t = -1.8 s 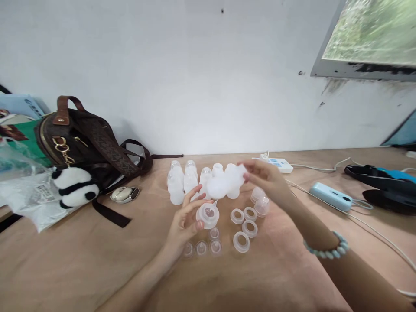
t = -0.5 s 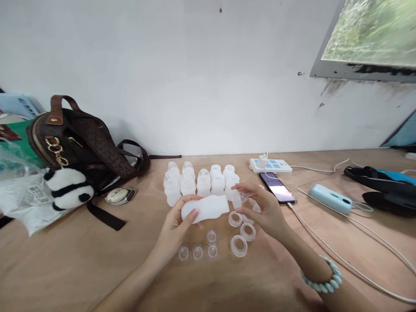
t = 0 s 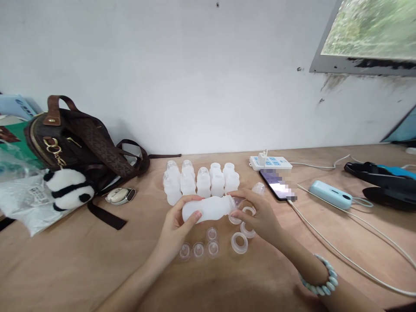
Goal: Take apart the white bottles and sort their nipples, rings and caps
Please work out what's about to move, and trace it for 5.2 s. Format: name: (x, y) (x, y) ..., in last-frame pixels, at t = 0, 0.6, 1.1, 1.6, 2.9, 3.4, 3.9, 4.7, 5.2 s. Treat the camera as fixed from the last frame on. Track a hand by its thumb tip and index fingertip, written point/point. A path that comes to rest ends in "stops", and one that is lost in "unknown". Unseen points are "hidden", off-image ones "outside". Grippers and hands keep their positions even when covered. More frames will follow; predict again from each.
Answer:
white plastic bottle: (206, 209) (204, 211) (202, 214) (205, 213) (205, 212) (204, 214) (206, 218) (203, 217) (195, 208)
clear ring with nipple: (233, 205) (230, 207) (228, 210) (231, 209) (229, 207) (229, 209) (230, 212) (227, 205) (219, 198)
left hand: (202, 210)/(203, 203) (201, 205)/(201, 203) (200, 204)/(201, 206) (203, 215)/(203, 205) (205, 216)/(201, 207) (205, 213)/(201, 208) (207, 219)/(202, 212) (203, 224)/(200, 214) (193, 211)/(191, 204)
right hand: (229, 209)/(227, 198) (228, 212)/(227, 199) (228, 214)/(224, 204) (228, 214)/(227, 202) (231, 209)/(225, 195) (231, 206)/(226, 194) (229, 214)/(225, 202) (253, 183)/(252, 182) (261, 177)/(262, 172)

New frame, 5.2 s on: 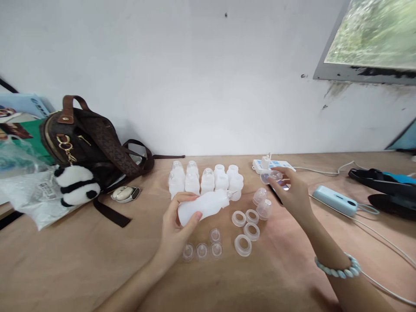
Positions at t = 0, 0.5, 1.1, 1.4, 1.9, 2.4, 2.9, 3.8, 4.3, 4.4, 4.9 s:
white plastic bottle: (202, 206) (200, 209) (199, 216) (196, 213) (208, 193) (207, 192) (207, 188) stops
clear ring with nipple: (225, 198) (225, 204) (224, 209) (221, 202) (212, 181) (209, 181) (207, 177) stops
clear dome cap: (276, 179) (239, 201) (234, 208) (227, 199) (213, 176) (210, 177) (207, 173) stops
translucent screw ring: (239, 218) (239, 218) (239, 218) (239, 218) (239, 218) (239, 218) (239, 218) (239, 218) (234, 208) (231, 208) (223, 223)
clear silicone nipple: (188, 251) (188, 251) (188, 251) (188, 251) (188, 251) (188, 251) (188, 251) (188, 251) (191, 243) (200, 226) (214, 219)
left hand: (199, 209)/(197, 202) (196, 205)/(196, 203) (194, 212)/(193, 210) (189, 210)/(190, 208) (202, 204)/(202, 201) (203, 214)/(212, 215) (206, 210)/(212, 205) (201, 226)/(207, 228) (195, 250)/(196, 243) (203, 230)/(204, 226) (223, 225)/(220, 220)
right hand: (266, 179)/(266, 174) (242, 208)/(237, 193) (232, 215)/(228, 196) (229, 207)/(223, 191) (217, 187)/(217, 174) (209, 192)/(207, 183) (232, 188)/(229, 176) (236, 224)/(234, 216) (233, 212)/(229, 205) (232, 212)/(228, 203) (227, 230)/(217, 221)

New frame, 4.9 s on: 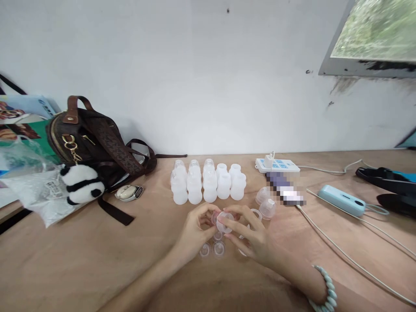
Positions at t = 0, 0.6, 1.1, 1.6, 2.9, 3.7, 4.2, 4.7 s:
white plastic bottle: (224, 185) (224, 185) (224, 185) (224, 185) (224, 185) (224, 204) (220, 210) (209, 203)
translucent screw ring: (225, 222) (224, 217) (224, 225) (223, 228) (203, 202) (214, 210) (222, 222) (239, 199)
clear silicone nipple: (216, 218) (226, 217) (228, 225) (231, 225) (206, 201) (217, 207) (225, 223) (246, 199)
left hand: (225, 224)/(222, 219) (230, 226)/(227, 212) (232, 236)/(225, 220) (229, 238)/(218, 225) (201, 203)/(204, 195) (207, 207)/(219, 200) (225, 227)/(224, 211) (202, 197)/(204, 196)
right hand: (229, 230)/(219, 221) (231, 222)/(229, 219) (234, 221)/(235, 227) (236, 218)/(240, 224) (225, 181)/(224, 184) (236, 202)/(237, 210) (227, 222)/(221, 216) (238, 205)/(237, 191)

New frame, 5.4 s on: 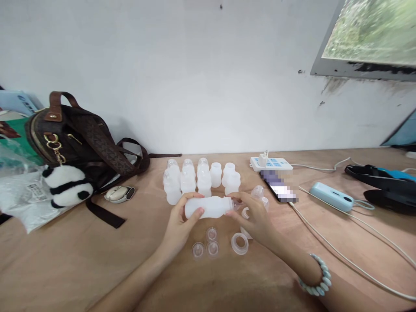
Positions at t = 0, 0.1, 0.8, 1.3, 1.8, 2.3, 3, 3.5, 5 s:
white plastic bottle: (207, 207) (210, 211) (205, 210) (206, 211) (206, 214) (202, 208) (198, 204) (197, 212) (218, 186)
clear dome cap: hidden hidden hidden hidden hidden hidden (235, 196) (229, 207) (219, 172)
translucent screw ring: (229, 205) (232, 208) (228, 207) (227, 208) (229, 212) (224, 205) (219, 200) (220, 208) (218, 176)
clear silicone nipple: (237, 205) (236, 205) (234, 207) (232, 207) (236, 212) (231, 204) (227, 198) (228, 207) hidden
left hand: (204, 206)/(203, 199) (212, 221)/(210, 203) (206, 204)/(207, 205) (206, 204)/(206, 206) (207, 212)/(203, 209) (199, 206)/(197, 203) (193, 200)/(193, 201) (193, 209)/(190, 206) (198, 206)/(203, 206)
right hand: (225, 209)/(227, 201) (228, 200)/(232, 215) (225, 215)/(225, 203) (229, 209)/(230, 190) (223, 217)/(227, 210) (253, 181)/(256, 178) (242, 199)/(237, 189) (231, 212)/(226, 200) (219, 169)/(221, 166)

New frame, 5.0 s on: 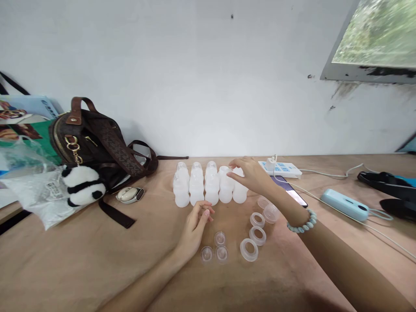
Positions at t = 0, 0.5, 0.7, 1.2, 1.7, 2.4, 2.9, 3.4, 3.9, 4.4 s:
translucent screw ring: (257, 219) (257, 219) (255, 219) (230, 225) (228, 224) (229, 224) (226, 230) (222, 229) (229, 227) (250, 212)
clear silicone nipple: (220, 238) (222, 241) (221, 234) (219, 222) (227, 225) (232, 226) (231, 230) (232, 228) (233, 227) (250, 210)
left hand: (208, 209)/(212, 209) (221, 244)/(229, 241) (224, 237)/(227, 234) (227, 230)/(221, 217) (229, 227)/(222, 213) (232, 231)/(231, 213) (231, 237)/(227, 231) (226, 236)/(224, 229) (230, 230)/(232, 226) (221, 218)/(224, 218)
right hand: (228, 173)/(230, 170) (261, 216)/(258, 225) (260, 216)/(257, 225) (229, 236)/(222, 223) (228, 231)/(224, 222) (235, 223)/(235, 227) (236, 225)/(236, 233) (241, 224)/(240, 232) (226, 238)/(224, 221) (251, 212)/(243, 208)

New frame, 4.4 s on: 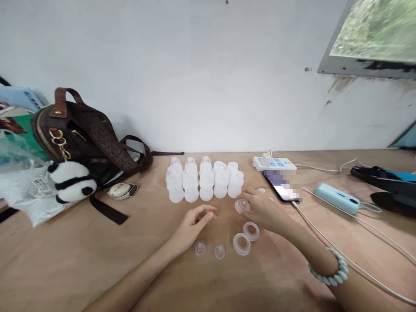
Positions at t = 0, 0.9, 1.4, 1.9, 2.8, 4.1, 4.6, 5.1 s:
white plastic bottle: (219, 166) (218, 166) (226, 164) (210, 201) (209, 211) (211, 209) (210, 214) (212, 211)
translucent screw ring: (242, 206) (243, 213) (243, 213) (244, 212) (229, 206) (231, 207) (235, 210) (233, 206)
left hand: (214, 213)/(217, 212) (212, 211)/(214, 217) (206, 215)/(198, 189) (203, 207)/(202, 198) (196, 199)/(208, 214) (204, 202)/(208, 210) (206, 220)/(204, 208) (204, 215)/(205, 205)
right hand: (244, 207)/(237, 203) (213, 166)/(221, 166) (246, 152)/(246, 162) (238, 216)/(243, 208) (233, 207)/(220, 203) (228, 213)/(230, 202) (231, 219)/(234, 204) (242, 189)/(238, 189)

